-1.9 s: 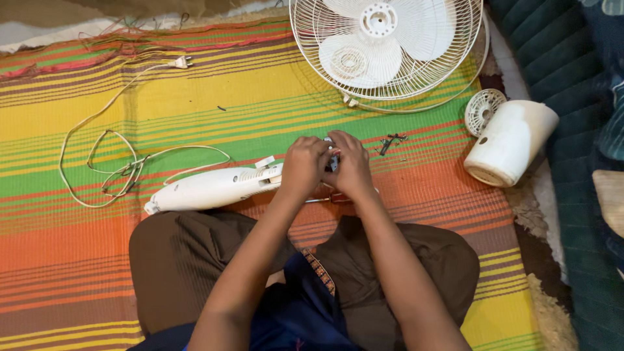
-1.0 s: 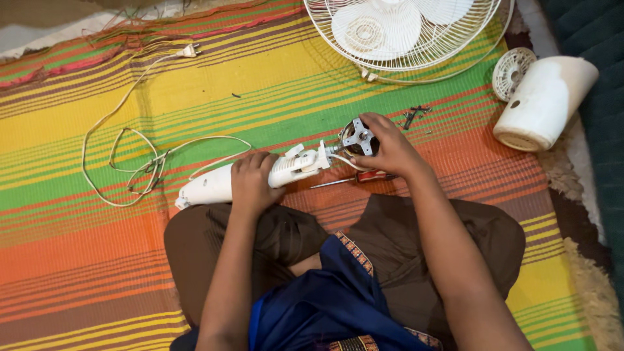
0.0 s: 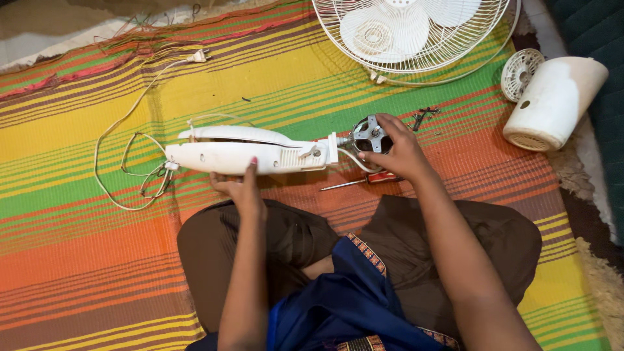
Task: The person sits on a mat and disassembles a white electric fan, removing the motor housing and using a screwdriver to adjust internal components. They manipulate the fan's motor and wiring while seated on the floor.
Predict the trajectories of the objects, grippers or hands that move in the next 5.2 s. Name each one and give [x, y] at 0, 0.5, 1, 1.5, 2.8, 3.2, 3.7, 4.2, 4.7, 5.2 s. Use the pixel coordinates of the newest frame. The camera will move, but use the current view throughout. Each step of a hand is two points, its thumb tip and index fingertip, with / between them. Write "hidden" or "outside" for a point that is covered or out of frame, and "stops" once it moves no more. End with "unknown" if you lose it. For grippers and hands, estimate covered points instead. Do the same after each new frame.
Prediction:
left hand: [254, 159]/[211, 166] [248, 155]/[237, 145] [251, 169]/[245, 148] [244, 151]/[237, 144] [264, 170]/[255, 161] [289, 181]/[289, 177] [363, 154]/[350, 123] [361, 169]/[356, 120] [363, 170]/[357, 121] [367, 168]/[358, 123]
right hand: [362, 158]/[376, 117] [365, 161]/[379, 120] [368, 160]/[378, 122] [366, 161]/[379, 120] [369, 161]/[380, 116] [366, 159]/[377, 112] [378, 164]/[385, 118] [388, 158]/[382, 127] [390, 155]/[380, 125] [375, 170]/[385, 121]

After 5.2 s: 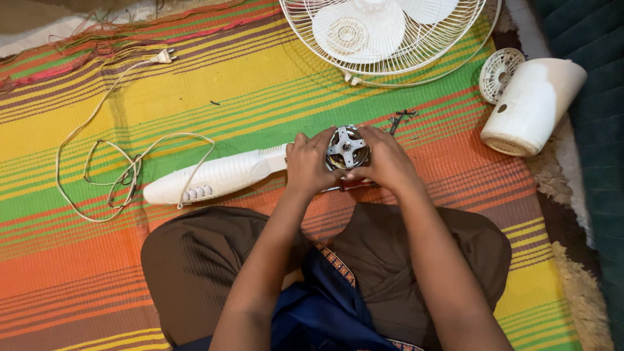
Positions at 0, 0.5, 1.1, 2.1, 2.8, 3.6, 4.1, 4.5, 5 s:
white fan column with attached metal motor: [257, 164] [253, 166] [255, 171] [263, 169] [247, 178] [248, 181] [249, 182] [251, 183] [251, 195]
left hand: [343, 175]/[333, 128] [316, 183]/[288, 138] [301, 175]/[286, 147] [361, 177]/[338, 130] [342, 190]/[321, 147] [343, 192]/[323, 149] [341, 188]/[323, 151] [343, 195]/[313, 151] [334, 216]/[307, 170]
right hand: [350, 178]/[361, 127] [340, 170]/[355, 129] [342, 173]/[353, 128] [370, 133]/[360, 132] [356, 186]/[335, 146] [353, 189]/[342, 144] [352, 183]/[338, 149] [356, 164]/[342, 136] [359, 202]/[332, 161]

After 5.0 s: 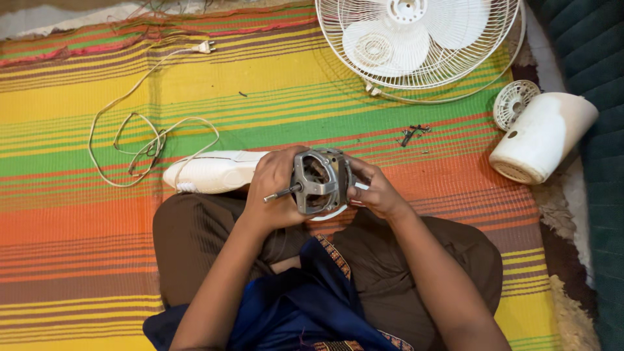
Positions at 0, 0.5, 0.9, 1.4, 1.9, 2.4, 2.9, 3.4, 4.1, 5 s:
left hand: [325, 199]/[306, 151] [326, 222]/[305, 150] [337, 213]/[313, 154] [344, 215]/[322, 149] [342, 214]/[299, 159] [338, 216]/[302, 165] [322, 213]/[307, 156] [320, 203]/[290, 167] [307, 193]/[309, 181] [309, 191]/[309, 186]
right hand: [350, 193]/[333, 156] [343, 199]/[329, 157] [347, 197]/[337, 155] [351, 198]/[340, 159] [344, 198]/[335, 159] [344, 197]/[330, 165] [347, 197]/[333, 167] [357, 176]/[340, 157] [351, 180]/[336, 162] [326, 199]/[325, 173]

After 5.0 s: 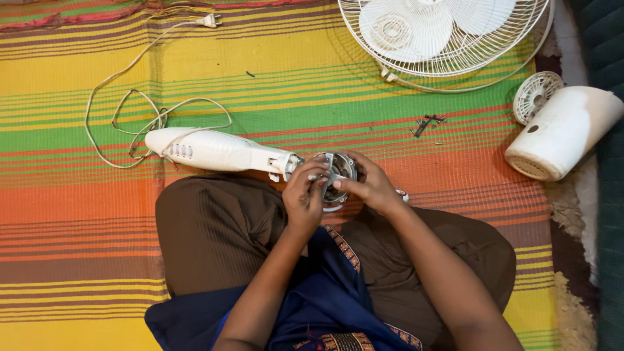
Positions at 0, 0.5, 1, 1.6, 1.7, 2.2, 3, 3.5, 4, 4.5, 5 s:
left hand: [322, 176]/[323, 171] [334, 189]/[329, 169] [337, 206]/[334, 145] [350, 188]/[346, 139] [354, 182]/[349, 137] [350, 189]/[346, 133] [345, 187]/[342, 138] [347, 186]/[344, 136] [341, 188]/[345, 140] stops
right hand: [338, 184]/[337, 156] [344, 186]/[346, 156] [339, 194]/[347, 153] [348, 174]/[357, 142] [349, 170]/[356, 142] [356, 170]/[366, 155] [352, 189]/[358, 148] [354, 191]/[354, 146] [354, 189]/[354, 139] [351, 187]/[353, 147] [350, 192]/[355, 151]

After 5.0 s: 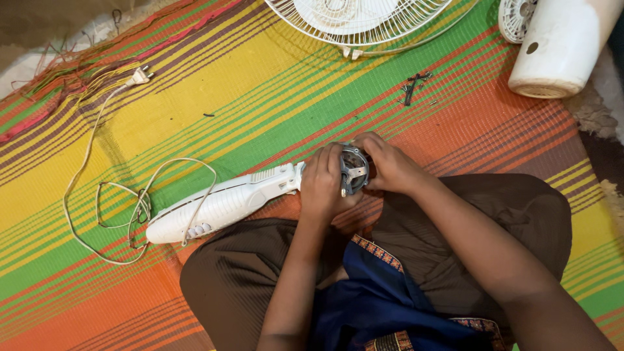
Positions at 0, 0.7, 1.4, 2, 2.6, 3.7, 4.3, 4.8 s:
white fan column with attached metal motor: [257, 188] [257, 187] [268, 190] [272, 188] [273, 189] [263, 187] [258, 190] [258, 188]
left hand: [355, 187]/[339, 144] [357, 190]/[341, 146] [368, 195]/[350, 149] [365, 192]/[349, 153] [372, 187]/[358, 155] [371, 191]/[349, 147] [366, 190]/[347, 147] [366, 192]/[349, 147]
right hand: [365, 187]/[355, 145] [369, 182]/[357, 147] [369, 175]/[362, 150] [371, 173]/[357, 161] [371, 169]/[359, 159] [370, 155]/[361, 154] stops

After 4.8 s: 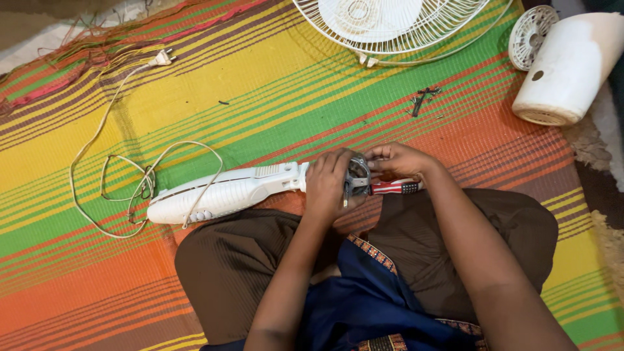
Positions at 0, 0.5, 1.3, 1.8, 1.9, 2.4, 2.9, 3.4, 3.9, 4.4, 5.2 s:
white fan column with attached metal motor: [259, 182] [259, 181] [258, 180] [256, 179] [255, 179] [252, 181] [252, 187] [258, 182] [253, 178] [255, 174] [339, 223]
left hand: [363, 198]/[351, 152] [368, 191]/[351, 154] [372, 187]/[352, 155] [366, 184]/[330, 144] [362, 187]/[323, 153] [316, 182]/[324, 169] [308, 170]/[321, 153] [320, 172]/[328, 160] [323, 180]/[313, 173] [353, 162]/[342, 125] [440, 230]/[426, 115]
right hand: [369, 165]/[361, 163] [367, 163]/[361, 164] [367, 163]/[363, 165] [357, 170]/[354, 158] [353, 163]/[351, 156] [352, 165]/[348, 154] [353, 206]/[363, 169] [342, 204]/[361, 165] [343, 190]/[363, 152] [344, 172]/[361, 156] [415, 220]/[512, 156]

